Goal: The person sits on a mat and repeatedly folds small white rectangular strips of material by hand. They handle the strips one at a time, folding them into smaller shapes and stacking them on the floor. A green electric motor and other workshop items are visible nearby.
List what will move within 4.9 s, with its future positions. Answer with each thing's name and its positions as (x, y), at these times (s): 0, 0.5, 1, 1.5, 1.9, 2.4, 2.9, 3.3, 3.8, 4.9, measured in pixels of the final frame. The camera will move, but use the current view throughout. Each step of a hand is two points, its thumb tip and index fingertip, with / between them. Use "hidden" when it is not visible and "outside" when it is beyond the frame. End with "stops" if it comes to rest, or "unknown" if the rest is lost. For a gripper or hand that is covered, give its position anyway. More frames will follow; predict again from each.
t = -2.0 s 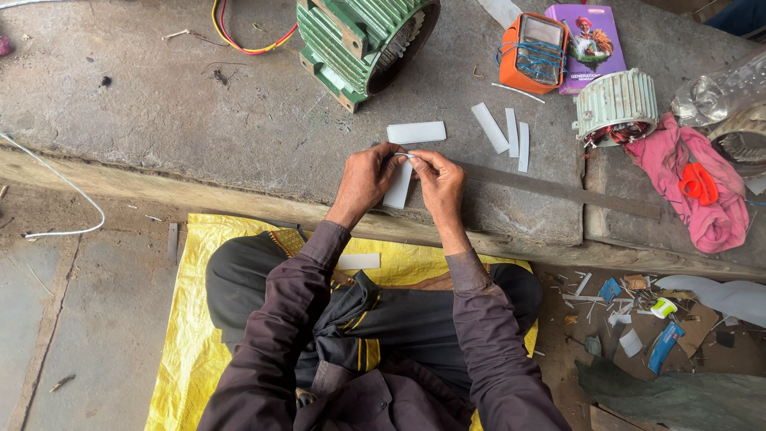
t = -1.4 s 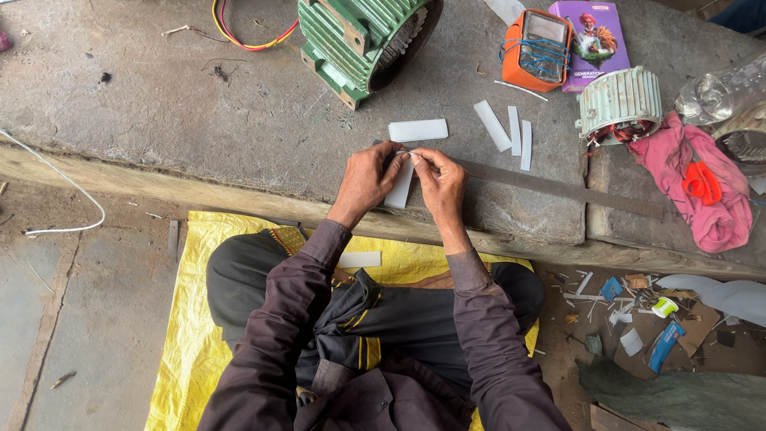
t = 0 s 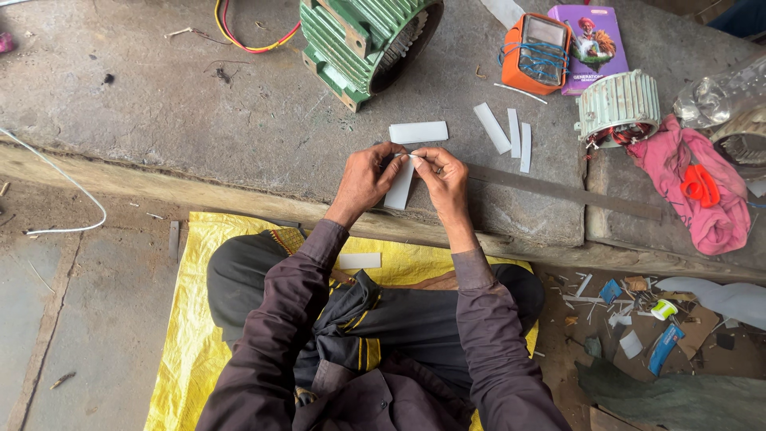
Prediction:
white rectangular strip: (400, 184) (400, 184) (399, 185) (399, 187) (403, 188) (404, 192) (407, 225) (390, 249) (364, 256) (364, 256)
white rectangular strip: (419, 132) (419, 132) (419, 132) (419, 132) (419, 132) (419, 132) (419, 132) (407, 131) (422, 129) (418, 154)
white rectangular strip: hidden hidden hidden hidden hidden hidden hidden hidden (410, 122) (383, 144)
left hand: (404, 160)/(402, 152) (405, 159)/(402, 153) (405, 161)/(404, 154) (404, 159)/(402, 156) (403, 158)/(402, 161) (404, 167)/(406, 167) (408, 205)/(414, 203) (385, 228)/(384, 223) (377, 164)/(373, 160) (384, 131)/(372, 106)
right hand: (416, 161)/(415, 154) (417, 160)/(416, 157) (416, 160)/(415, 160) (415, 161)/(414, 162) (415, 164)/(417, 166) (414, 169)/(412, 167) (418, 201)/(418, 199) (407, 140)/(409, 114) (410, 117)/(414, 109) (426, 145)/(427, 139)

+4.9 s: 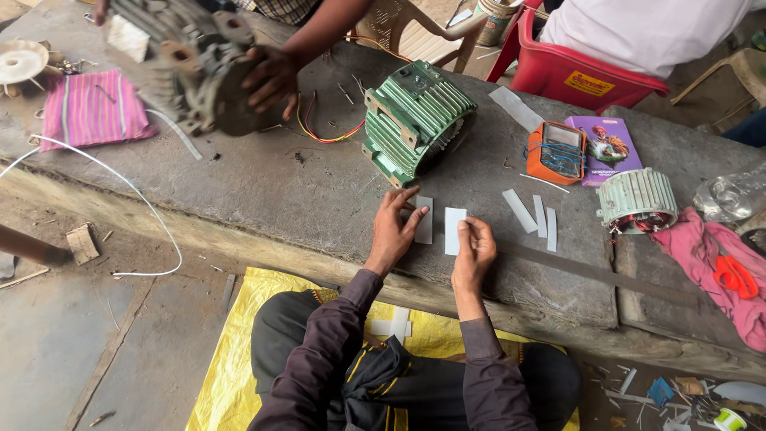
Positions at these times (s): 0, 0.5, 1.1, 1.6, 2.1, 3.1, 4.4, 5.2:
white rectangular strip: (455, 231) (429, 243) stops
white rectangular strip: (424, 220) (417, 204) stops
left hand: (426, 209)/(416, 188) (431, 221)/(431, 215) (432, 219)/(431, 214) (431, 221)/(431, 216) (432, 222)/(436, 215) (426, 219)/(430, 212) (418, 226)/(418, 218) (416, 223)/(413, 217)
right hand: (462, 224)/(463, 219) (441, 224)/(443, 214) (439, 223)/(440, 215) (439, 225)/(441, 217) (439, 225)/(440, 220) (450, 225)/(457, 212) outside (488, 298)/(495, 278)

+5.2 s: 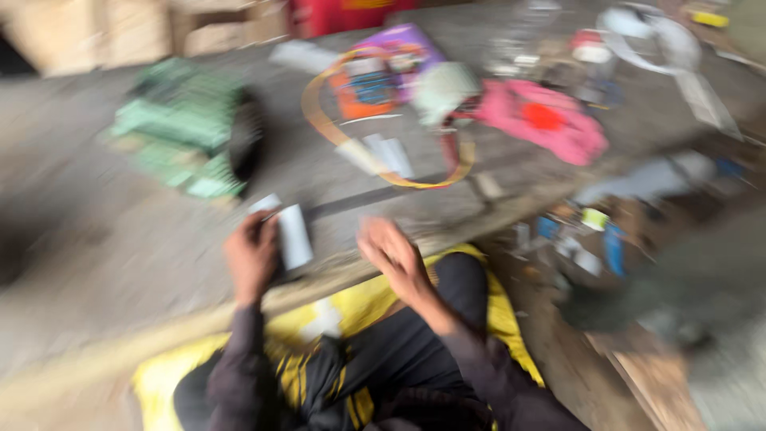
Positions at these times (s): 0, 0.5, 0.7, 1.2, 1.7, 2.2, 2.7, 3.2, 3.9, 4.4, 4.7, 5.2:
left hand: (272, 221)/(268, 215) (277, 211)/(277, 209) (283, 212)/(282, 211) (279, 213)/(278, 207) (280, 213)/(279, 206) (277, 210)/(274, 202) (278, 210)/(275, 203) (276, 212)/(276, 209) (279, 204)/(281, 204) (273, 205)/(276, 203) (284, 214)/(286, 210) (279, 212)/(276, 200)
right hand: (370, 249)/(369, 227) (292, 213)/(289, 206) (293, 211)/(292, 207) (290, 213)/(285, 206) (288, 206)/(287, 199) (289, 203)/(286, 198) (290, 204)/(287, 197) (287, 205)/(287, 204) (290, 199)/(288, 200) (296, 201)/(293, 192) (289, 207)/(290, 204) (295, 202)/(291, 196)

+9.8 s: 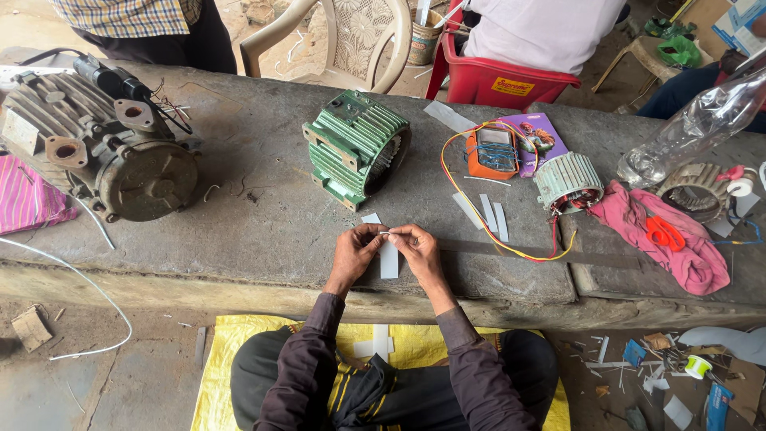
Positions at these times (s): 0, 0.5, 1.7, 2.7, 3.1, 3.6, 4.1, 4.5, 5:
right hand: (390, 235)/(388, 231) (391, 232)/(390, 227) (391, 231)/(391, 226) (394, 228)/(393, 223) (441, 213)/(429, 198) (444, 213)/(429, 198) (417, 218)/(413, 205) (392, 230)/(390, 224) (394, 233)/(392, 229)

